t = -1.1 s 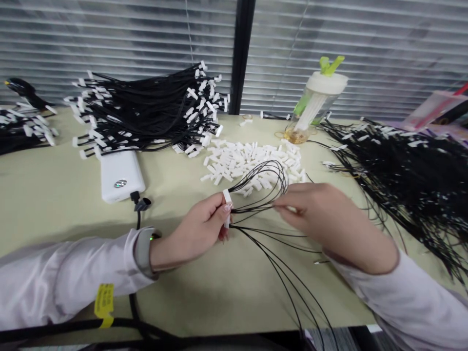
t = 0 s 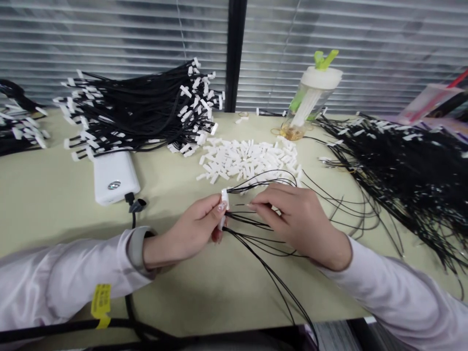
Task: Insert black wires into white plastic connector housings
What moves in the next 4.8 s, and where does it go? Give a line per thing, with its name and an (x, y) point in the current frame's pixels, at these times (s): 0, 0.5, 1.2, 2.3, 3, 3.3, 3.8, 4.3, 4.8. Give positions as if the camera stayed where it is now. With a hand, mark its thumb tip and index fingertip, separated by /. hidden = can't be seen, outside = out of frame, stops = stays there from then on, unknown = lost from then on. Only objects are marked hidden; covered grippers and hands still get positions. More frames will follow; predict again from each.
black wire harness with white connectors: (245, 218) (245, 221) (245, 198) (245, 203) (247, 205) (249, 209) (244, 215) (244, 215) (243, 219)
left hand: (228, 203)/(229, 217) (230, 206)/(228, 222) (217, 193)/(219, 204) (225, 200)/(226, 212) (224, 199)/(225, 212) (224, 199)/(224, 214) (227, 202)/(227, 216) (228, 203)/(228, 218) (230, 205)/(227, 222)
right hand: (257, 205)/(253, 209) (253, 209)/(249, 212) (287, 189)/(300, 201) (248, 223)/(252, 238) (356, 138)/(351, 119) (409, 122)/(436, 94) (255, 200)/(252, 206) (255, 201)/(251, 207) (257, 208)/(254, 212)

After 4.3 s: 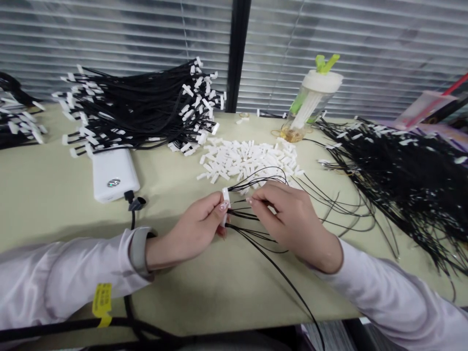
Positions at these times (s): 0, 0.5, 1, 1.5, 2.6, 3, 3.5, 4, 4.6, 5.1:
black wire harness with white connectors: (245, 215) (244, 220) (247, 217) (244, 198) (247, 201) (249, 208) (250, 213) (247, 218) stops
left hand: (229, 203)/(228, 218) (232, 205)/(227, 222) (227, 201)/(227, 215) (221, 194)/(222, 206) (221, 195)/(222, 210) (223, 197)/(225, 212) (224, 199)/(227, 212) (227, 200)/(227, 217) (229, 204)/(226, 221) (230, 205)/(226, 220)
right hand: (257, 202)/(253, 207) (258, 208)/(254, 212) (265, 191)/(266, 190) (271, 223)/(283, 239) (366, 137)/(363, 125) (389, 129)/(436, 98) (291, 182)/(287, 182) (262, 203)/(256, 206) (265, 212)/(259, 211) (264, 219)/(259, 216)

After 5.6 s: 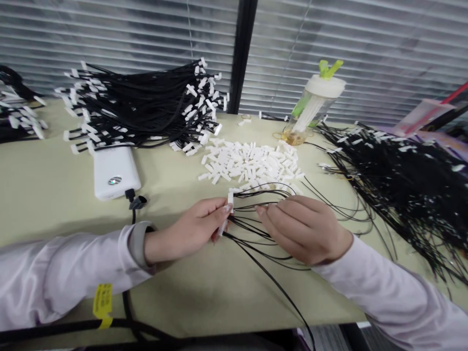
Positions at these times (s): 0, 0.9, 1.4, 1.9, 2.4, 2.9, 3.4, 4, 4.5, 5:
black wire harness with white connectors: (247, 224) (245, 229) (245, 224) (246, 224) (244, 224) (246, 224) (242, 228) (251, 214) (245, 196) (247, 205)
left hand: (234, 207)/(228, 224) (235, 210)/(228, 229) (232, 204)/(228, 220) (234, 206)/(229, 222) (234, 206)/(230, 223) (235, 207)/(230, 223) (240, 209)/(233, 228) (229, 198)/(226, 214) (221, 191)/(222, 204) (226, 197)/(224, 214)
right hand: (264, 224)/(259, 222) (256, 231)/(249, 227) (259, 215)/(256, 220) (259, 218)/(254, 220) (258, 219)/(252, 221) (254, 215)/(247, 218) (254, 223)/(250, 225) (274, 192)/(272, 194) (259, 222)/(270, 236) (256, 219)/(278, 236)

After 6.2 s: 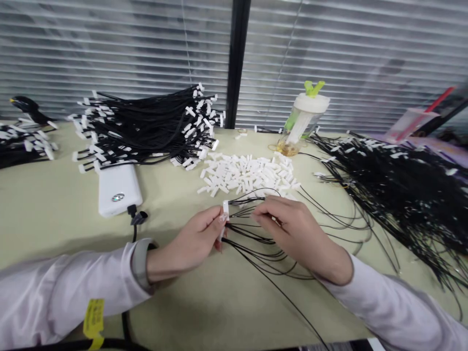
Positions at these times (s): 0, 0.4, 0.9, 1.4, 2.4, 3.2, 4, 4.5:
black wire harness with white connectors: (247, 232) (247, 233) (247, 233) (246, 234) (244, 239) (237, 200) (232, 196) (232, 193)
left hand: (229, 215)/(227, 231) (229, 217)/(228, 233) (230, 217)/(227, 234) (231, 217)/(229, 234) (234, 222)/(232, 236) (213, 197)/(212, 206) (207, 194)/(210, 205) (207, 195)/(210, 204)
right hand: (261, 215)/(255, 219) (256, 217)/(254, 223) (256, 217)/(253, 223) (258, 215)/(254, 220) (246, 222)/(246, 229) (272, 235)/(276, 246) (311, 172)/(309, 157) (348, 156)/(351, 148)

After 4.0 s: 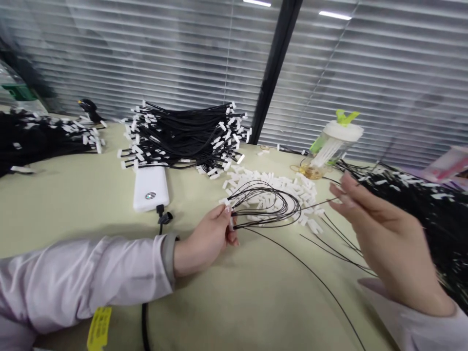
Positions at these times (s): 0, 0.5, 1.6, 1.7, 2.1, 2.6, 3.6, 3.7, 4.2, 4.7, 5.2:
black wire harness with white connectors: (257, 212) (258, 209) (268, 251) (268, 254) (268, 257) (268, 256) (269, 260) (269, 260) (269, 238) (266, 222) (271, 235)
left hand: (233, 205)/(235, 217) (232, 206)/(235, 216) (256, 235)/(254, 251) (257, 236)/(252, 255) (256, 239)/(250, 258) (257, 239)/(250, 256) (258, 241)/(252, 258) (258, 242)/(252, 258) (250, 223)/(245, 239) (243, 216)/(240, 229) (247, 221)/(243, 236)
right hand: (346, 202)/(343, 186) (390, 192)/(394, 184) (277, 242)/(268, 245) (278, 244)/(270, 247) (279, 252)/(268, 251) (278, 252)/(269, 252) (277, 254)/(269, 255) (277, 254)/(269, 255) (286, 254)/(287, 252) (336, 216)/(333, 212) (361, 207)/(366, 182)

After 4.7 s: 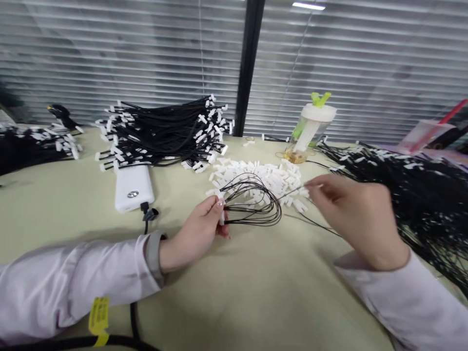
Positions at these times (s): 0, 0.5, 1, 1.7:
black wire harness with white connectors: (249, 206) (253, 215) (250, 228) (251, 232)
left hand: (226, 202)/(224, 215) (230, 206)/(228, 222) (234, 213)/(232, 230) (240, 216)/(238, 233)
right hand: (313, 191)/(310, 188) (330, 176)/(332, 152) (263, 220)/(263, 230) (261, 220)/(258, 229)

